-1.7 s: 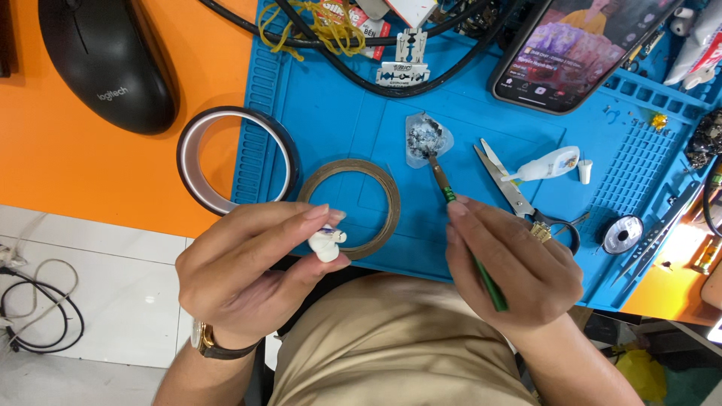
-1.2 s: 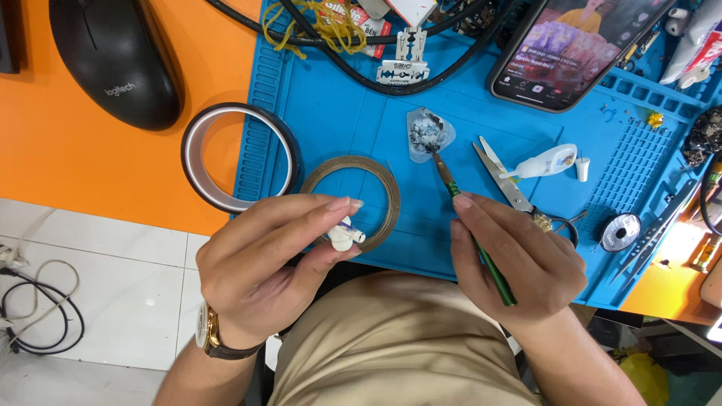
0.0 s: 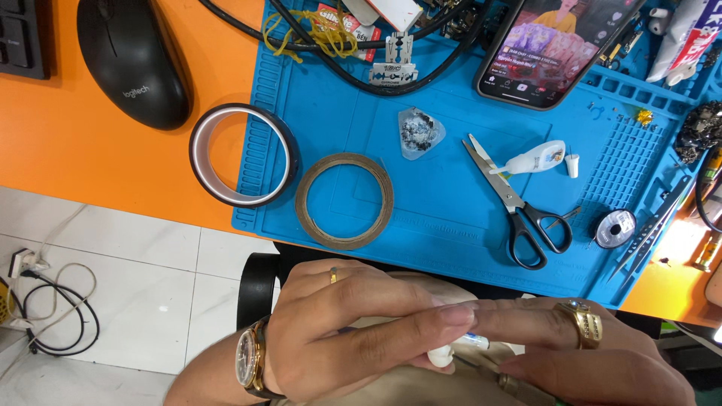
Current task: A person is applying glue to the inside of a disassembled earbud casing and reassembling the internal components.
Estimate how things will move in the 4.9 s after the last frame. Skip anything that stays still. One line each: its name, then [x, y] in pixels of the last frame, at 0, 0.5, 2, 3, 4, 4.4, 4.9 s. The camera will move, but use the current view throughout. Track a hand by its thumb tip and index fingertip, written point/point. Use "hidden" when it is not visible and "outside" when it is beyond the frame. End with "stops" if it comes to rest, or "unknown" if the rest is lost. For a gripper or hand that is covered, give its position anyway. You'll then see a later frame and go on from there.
white wireless earbud: [450, 348] [446, 347] [441, 341] [401, 315] [356, 273] [421, 326] [428, 331]
green-handled craft knife: [517, 387] [519, 387] [513, 388] [574, 365] [566, 337] [540, 383] [536, 385]
left hand: [429, 388]/[460, 311] [440, 337]/[454, 311] [433, 341]/[445, 309] [389, 316]/[418, 284] [350, 282]/[377, 240] [413, 330]/[431, 292] [417, 333]/[436, 297]
right hand: outside/[508, 358] [528, 403]/[505, 353] outside/[500, 362] [524, 346]/[534, 331] [537, 332]/[517, 300] [532, 384]/[487, 338] [536, 383]/[486, 326]

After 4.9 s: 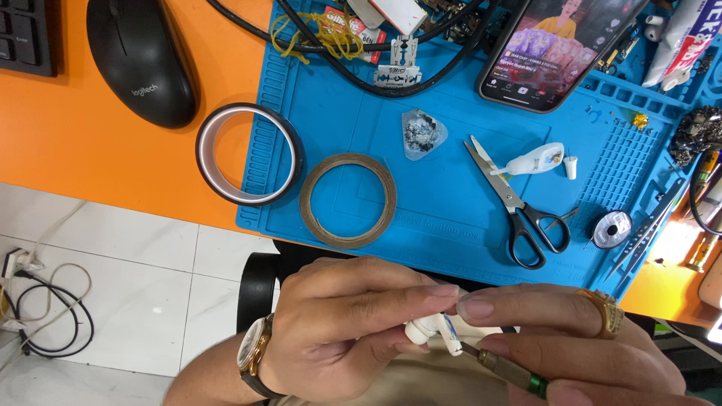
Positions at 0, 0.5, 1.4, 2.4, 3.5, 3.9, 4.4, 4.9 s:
white wireless earbud: [432, 329] [430, 330] [412, 299] [375, 238] [431, 274] [430, 273] [431, 270] [367, 253]
green-handled craft knife: [535, 383] [534, 383] [553, 387] [593, 325] [520, 362] [518, 362] [517, 362] [497, 260]
left hand: [421, 332]/[440, 296] [420, 330]/[442, 295] [402, 307]/[443, 273] [351, 246]/[389, 222] [410, 275]/[455, 254] [408, 273]/[454, 254] [406, 270]/[457, 254] [349, 263]/[387, 228]
right hand: [535, 381]/[486, 326] [541, 377]/[488, 332] [562, 397]/[531, 348] [529, 284]/[485, 251] [514, 375]/[492, 320] [513, 372]/[487, 315] [504, 376]/[491, 324] [491, 252]/[481, 244]

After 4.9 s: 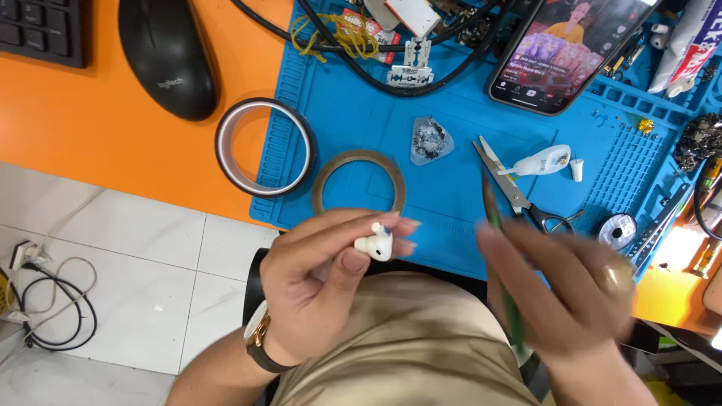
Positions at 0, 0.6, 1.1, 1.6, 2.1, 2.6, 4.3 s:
white wireless earbud: [377, 244] [452, 394] outside outside outside outside hidden
green-handled craft knife: [501, 259] [472, 226] stops
left hand: [360, 252]/[396, 222] [442, 397]/[458, 381] outside outside outside outside outside
right hand: [495, 251]/[486, 242] [459, 395]/[463, 367] outside outside outside outside outside

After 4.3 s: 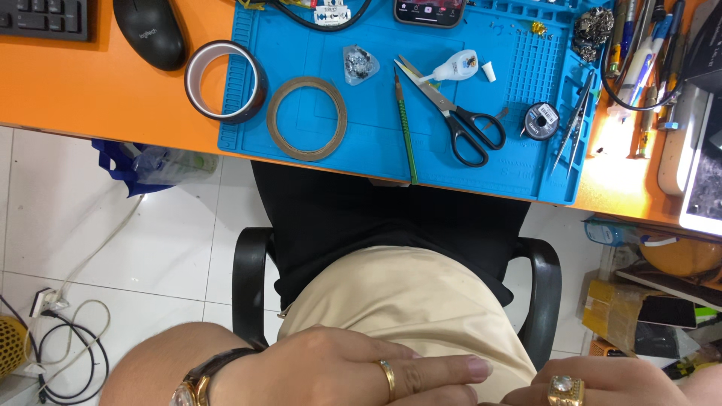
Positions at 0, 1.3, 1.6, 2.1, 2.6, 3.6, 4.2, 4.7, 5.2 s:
white wireless earbud: hidden [457, 350] [454, 348] [452, 347] [452, 346] [457, 367] [457, 368] [458, 368] [463, 311]
left hand: outside/[477, 397] [447, 319]/[423, 327] [443, 309]/[416, 326] [440, 304]/[410, 322] [437, 305]/[411, 324] [443, 329]/[419, 340] outside/[429, 377] [443, 362]/[439, 340] [439, 286]/[454, 260]
right hand: outside [479, 330]/[457, 335] [475, 329]/[458, 333] [474, 327]/[454, 330] [478, 324]/[454, 329] [480, 366]/[454, 351] outside/[481, 389] [469, 376]/[476, 357] [481, 336]/[466, 280]

